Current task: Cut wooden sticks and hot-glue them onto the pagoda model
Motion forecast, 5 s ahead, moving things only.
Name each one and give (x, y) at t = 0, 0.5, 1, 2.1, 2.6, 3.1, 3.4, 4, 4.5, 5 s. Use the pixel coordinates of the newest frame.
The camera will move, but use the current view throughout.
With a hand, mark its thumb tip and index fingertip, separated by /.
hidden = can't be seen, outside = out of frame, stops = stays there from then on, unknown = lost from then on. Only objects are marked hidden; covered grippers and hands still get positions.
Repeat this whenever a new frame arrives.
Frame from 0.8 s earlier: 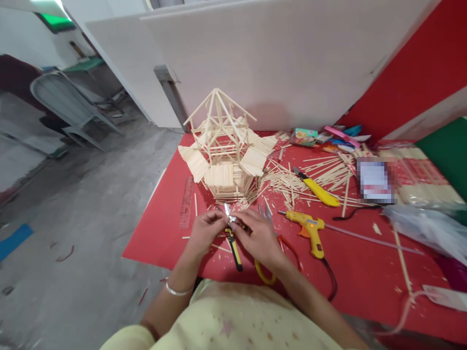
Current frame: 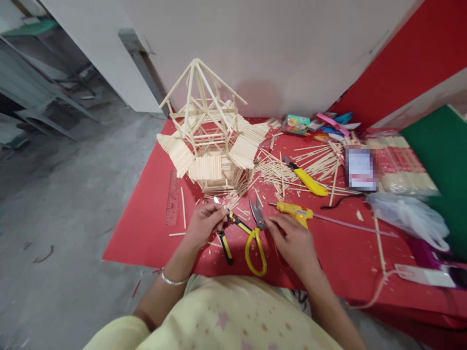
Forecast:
short wooden stick: (225, 211) (216, 216) (208, 217) (216, 214) (219, 215) (223, 213) (222, 212) (216, 211) (221, 210) (217, 207)
left hand: (228, 209)/(225, 215) (220, 215)/(219, 218) (211, 218)/(211, 222) (215, 216)/(218, 217) (218, 217)/(223, 223) (220, 214)/(225, 220) (219, 213)/(224, 220) (215, 212)/(221, 218) (207, 209)/(213, 213) (213, 208)/(214, 208)
right hand: (268, 224)/(264, 222) (242, 232)/(241, 228) (237, 200)/(240, 202) (220, 215)/(216, 214) (225, 216)/(220, 217) (229, 215)/(223, 216) (228, 215)/(223, 218) (222, 214)/(219, 214) (231, 205)/(230, 207) (221, 207)/(217, 208)

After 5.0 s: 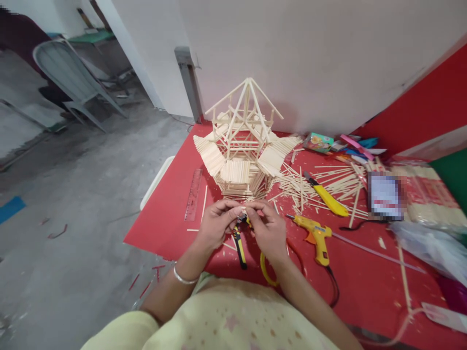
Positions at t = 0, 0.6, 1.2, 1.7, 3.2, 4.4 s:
scissors with yellow and red handles: (276, 262) (276, 262) (276, 262) (282, 247) (267, 252) (280, 250)
short wooden stick: (244, 208) (234, 203) (235, 210) (247, 215) (248, 225) (248, 221)
left hand: (240, 208)/(239, 208) (232, 206)/(232, 204) (235, 213)/(232, 209) (249, 220)/(246, 217) (252, 228)/(249, 227) (249, 223)/(249, 225)
right hand: (248, 209)/(244, 208) (239, 208)/(236, 207) (264, 242)/(265, 232) (282, 262)/(289, 237) (258, 254)/(262, 236) (277, 257)/(286, 243)

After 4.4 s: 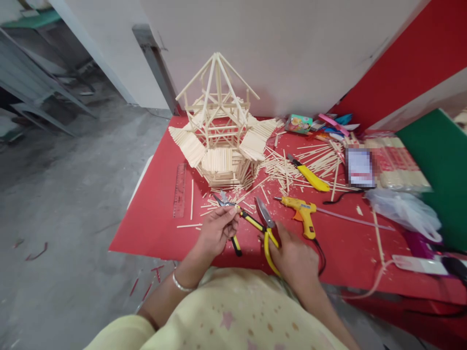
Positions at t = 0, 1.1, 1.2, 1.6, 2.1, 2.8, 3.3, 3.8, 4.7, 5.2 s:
short wooden stick: (236, 208) (205, 174) (201, 173) (199, 168) (198, 168) (198, 168) (199, 168) (198, 168) (258, 214) (217, 196)
left hand: (237, 210)/(238, 212) (199, 184)/(206, 176) (199, 183)/(203, 173) (198, 183)/(200, 170) (200, 180)/(200, 170) (200, 179)/(199, 172) (200, 178)/(200, 171) (199, 181)/(199, 171) (258, 216)/(252, 221) (217, 201)/(216, 194)
right hand: (269, 238)/(276, 224) (213, 182)/(204, 173) (209, 179)/(201, 171) (206, 177)/(199, 168) (207, 174)/(199, 165) (207, 172)/(202, 161) (207, 173)/(203, 161) (206, 176)/(198, 166) (273, 229)/(274, 217) (309, 224)/(312, 217)

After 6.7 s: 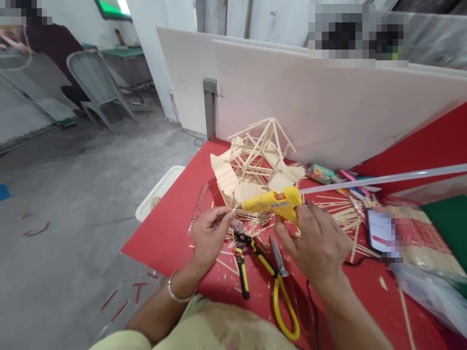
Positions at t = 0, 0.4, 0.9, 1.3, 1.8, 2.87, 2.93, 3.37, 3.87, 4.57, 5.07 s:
yellow hot glue gun: (281, 202) (282, 202) (273, 188) (271, 186) (270, 186) (271, 192) (271, 192) (311, 213) (319, 237) (333, 282) (333, 282)
short wooden stick: (235, 209) (235, 209) (233, 198) stops
left hand: (234, 214)/(234, 211) (234, 214)/(233, 212) (232, 202)/(232, 202) (232, 200)/(232, 202) (231, 200)/(231, 201) (231, 198)/(232, 201) (231, 198)/(232, 201) (232, 198)/(232, 202) (233, 198)/(233, 203) (232, 199)/(230, 203) (231, 205)/(234, 199)
right hand: (280, 218)/(293, 204) (280, 217)/(294, 204) (273, 204)/(286, 190) (272, 202)/(282, 187) (270, 202)/(283, 187) (272, 208)/(284, 194) (271, 207)/(284, 194) (303, 234)/(330, 223) unknown

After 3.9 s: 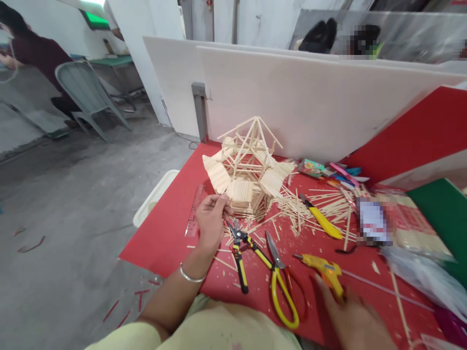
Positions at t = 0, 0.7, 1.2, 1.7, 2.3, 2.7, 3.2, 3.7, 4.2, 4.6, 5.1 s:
yellow hot glue gun: (308, 226) (323, 266) stops

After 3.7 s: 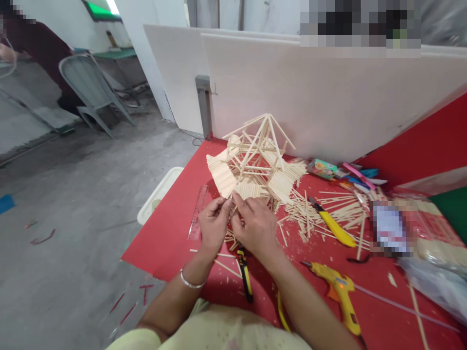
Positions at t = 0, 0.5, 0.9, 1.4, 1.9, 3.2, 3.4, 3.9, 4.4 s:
left hand: (232, 201)/(233, 204) (231, 202)/(232, 202) (231, 202)/(233, 203) (232, 202)/(232, 202) (232, 202)/(233, 203) (233, 202)/(233, 202) (233, 203)/(233, 203) (233, 203)/(233, 203) (225, 208)/(226, 204)
right hand: (238, 210)/(233, 193) (241, 196)/(240, 192) (238, 190)/(239, 190) (237, 191)/(239, 191) (238, 191)/(239, 191) (238, 191)/(239, 191) (238, 191)/(239, 191) (238, 192)/(239, 191) (248, 204)/(249, 203)

